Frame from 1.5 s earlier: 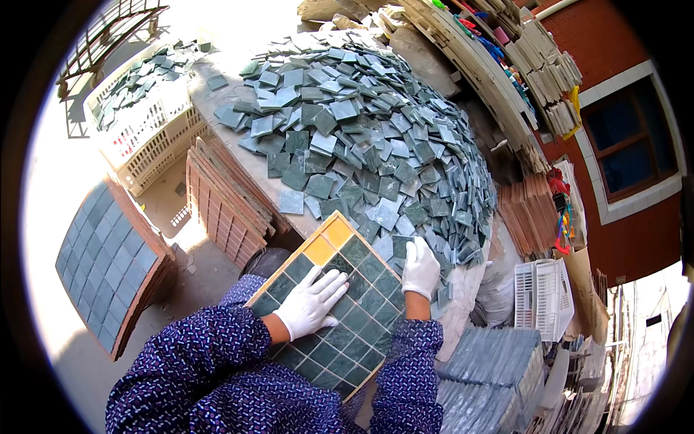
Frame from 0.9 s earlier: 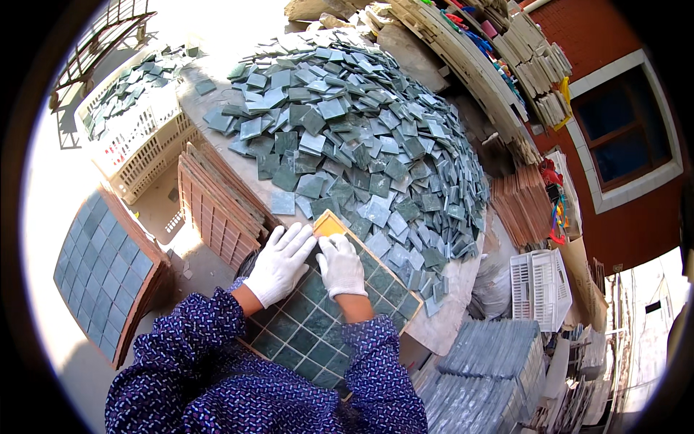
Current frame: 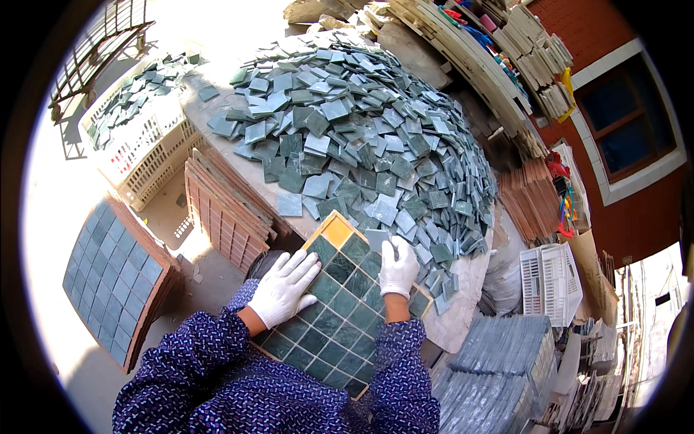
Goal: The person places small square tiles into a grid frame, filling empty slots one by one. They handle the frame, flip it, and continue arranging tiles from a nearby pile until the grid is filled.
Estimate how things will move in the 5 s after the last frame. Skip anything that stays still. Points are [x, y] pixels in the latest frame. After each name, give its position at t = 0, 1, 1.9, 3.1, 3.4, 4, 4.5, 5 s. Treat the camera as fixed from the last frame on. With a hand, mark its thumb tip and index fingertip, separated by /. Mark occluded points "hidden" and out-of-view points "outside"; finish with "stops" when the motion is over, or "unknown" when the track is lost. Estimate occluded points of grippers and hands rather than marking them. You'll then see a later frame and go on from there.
green square tile: [376, 241] [336, 232] stops
gray-green square tile: [419, 305] [419, 305] hidden [413, 298] [256, 223] hidden hidden hidden
green square tile: hidden hidden hidden hidden hidden [437, 275] [429, 275] [415, 300]
left hand: [315, 300]/[317, 265] [323, 279]/[327, 241] [311, 255]/[318, 222] [348, 297]/[349, 285] [247, 214]/[258, 214] [158, 209]/[171, 207] [161, 260]/[173, 254] [185, 259]/[194, 253]
right hand: [385, 241]/[393, 235] [352, 248]/[362, 238] [389, 302]/[416, 284] [407, 296]/[414, 290] [385, 335]/[395, 325] [423, 274]/[430, 267] [438, 274]/[437, 268] [405, 306]/[417, 295]

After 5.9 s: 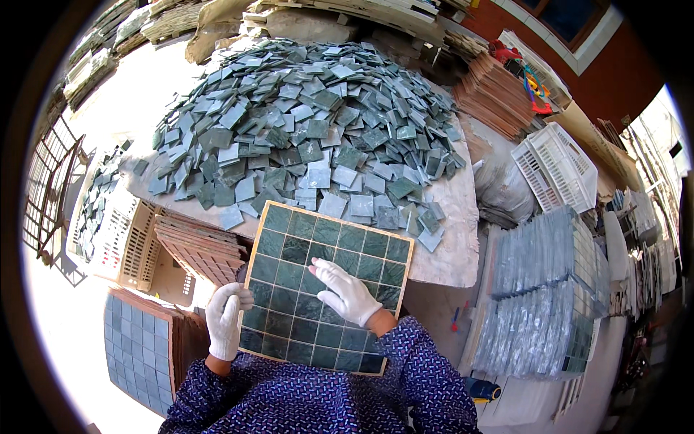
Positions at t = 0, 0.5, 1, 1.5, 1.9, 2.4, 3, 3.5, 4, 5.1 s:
orange-brown grid tray: [195, 255] [195, 255] [195, 255] [195, 255] [195, 255] [195, 255] [195, 255] [195, 255] [205, 260] [117, 265]
left hand: [234, 295]/[240, 286] [255, 306]/[261, 297] [186, 305]/[190, 296] [213, 317]/[216, 308] [264, 333]/[250, 304] [263, 330]/[249, 294] [215, 319]/[202, 301] [232, 279]/[220, 262] [230, 245]/[209, 267] [119, 356]/[113, 318]
right hand: [319, 296]/[316, 265] [351, 320]/[353, 310] [320, 352]/[320, 311] [332, 290]/[345, 251] [382, 344]/[405, 316] [384, 348]/[409, 316] [260, 345]/[249, 313] [434, 326]/[451, 311] [436, 328]/[450, 313] [297, 333]/[287, 301]

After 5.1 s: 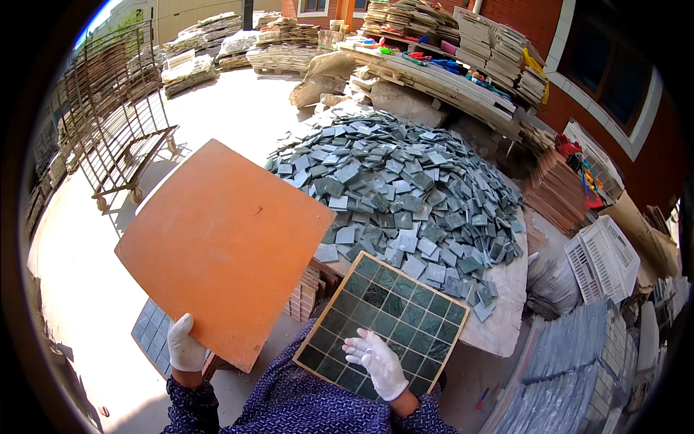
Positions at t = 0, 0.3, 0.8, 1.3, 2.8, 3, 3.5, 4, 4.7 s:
yellow grid frame: [382, 329] [382, 329] hidden hidden [389, 335] [388, 333] [385, 339] [388, 339] [442, 241]
orange-brown grid tray: [226, 250] [336, 242] [386, 339] [387, 334] [363, 397] [361, 397] hidden hidden [389, 341]
left hand: [189, 318]/[193, 289] [207, 338]/[271, 316] [303, 344]/[300, 345] [316, 332]/[301, 330] [334, 305]/[350, 296] [352, 282]/[362, 265] [362, 280]/[368, 264] [312, 343]/[317, 322] [367, 219]/[363, 196]
right hand: [364, 353]/[359, 330] [406, 339]/[400, 319] [433, 395]/[432, 396] [431, 377]/[432, 390] [450, 354]/[452, 345] [456, 315]/[459, 306] [448, 319]/[455, 306] [420, 386]/[434, 372] [474, 278]/[505, 280]

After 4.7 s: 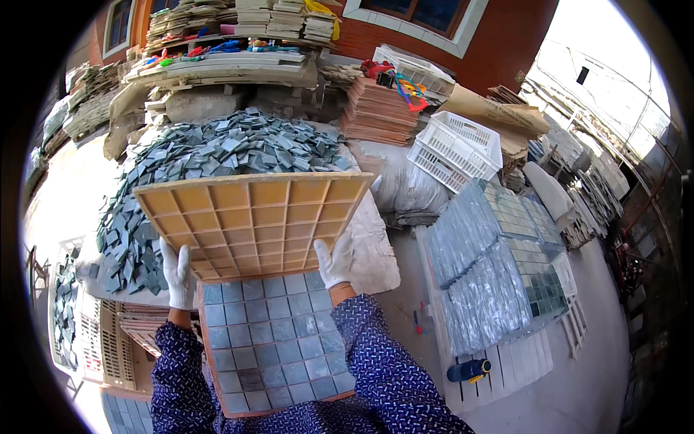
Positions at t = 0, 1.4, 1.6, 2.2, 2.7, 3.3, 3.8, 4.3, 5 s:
yellow grid frame: [257, 226] [247, 205] stops
orange-brown grid tray: [276, 342] [273, 340] [275, 337] [279, 337] [272, 339] [200, 349] outside stops
left hand: [183, 246]/[170, 226] [264, 411]/[249, 380] [262, 388]/[241, 356] [316, 397]/[309, 362] [220, 354]/[219, 354] [169, 399]/[178, 388] outside outside outside
right hand: [312, 241]/[348, 225] [333, 396]/[321, 370] [330, 380]/[331, 347] [348, 344]/[356, 333] [355, 348]/[355, 356] [274, 317]/[275, 314] [226, 360]/[223, 354] [244, 353]/[241, 350] [282, 253]/[276, 257]

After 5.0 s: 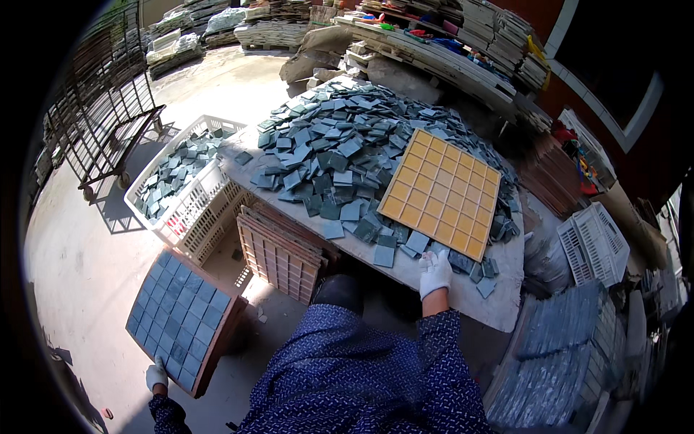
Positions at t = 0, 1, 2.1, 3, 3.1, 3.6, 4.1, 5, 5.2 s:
yellow grid frame: [441, 193] [442, 186] [394, 312] stops
bunch of gray-green tiles: hidden hidden hidden [348, 187] [349, 178] [350, 176] [360, 178] [418, 262] [405, 299]
left hand: [155, 357]/[158, 374] [287, 288]/[300, 298] [324, 320]/[332, 314] [320, 197]/[303, 163] [330, 188]/[314, 161] [334, 170]/[318, 164] [348, 184]/[337, 174] [411, 278]/[416, 262] [404, 341]/[414, 319]
right hand: [442, 251]/[432, 250] [476, 235]/[473, 233] [429, 388]/[428, 380] [389, 226]/[407, 180] [387, 201]/[403, 160] [369, 174]/[377, 152] [376, 179]/[375, 160] [415, 286]/[425, 266] [415, 339]/[426, 321]

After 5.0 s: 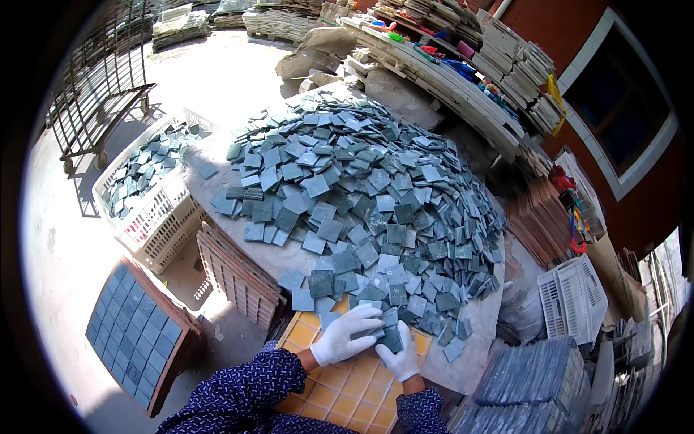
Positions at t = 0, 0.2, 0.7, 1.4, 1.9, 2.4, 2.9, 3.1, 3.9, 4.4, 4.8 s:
bunch of gray-green tiles: [382, 325] [363, 359] [360, 364] [361, 365] [355, 366] [366, 364] [373, 369] [375, 366] [352, 358] stops
dark green square tile: hidden hidden hidden hidden hidden [405, 350] [402, 349] [403, 355] [417, 325] [351, 375] [352, 381]
left hand: [372, 342]/[380, 323] [357, 401]/[370, 379] [350, 354]/[353, 311] [365, 317]/[365, 280] [313, 374]/[316, 353] [338, 384]/[354, 367] [357, 379]/[371, 355] [367, 368]/[377, 342] [324, 368]/[326, 343] [341, 379]/[345, 363] [341, 382]/[344, 364]
right hand: [375, 344]/[390, 322] [370, 396]/[384, 378] [368, 317]/[377, 292] [390, 365]/[406, 349] [426, 338]/[418, 339] [416, 325]/[430, 306] [398, 359]/[419, 341] [395, 365]/[417, 348] [408, 335]/[429, 316] [352, 390]/[364, 360] [360, 378]/[359, 368]

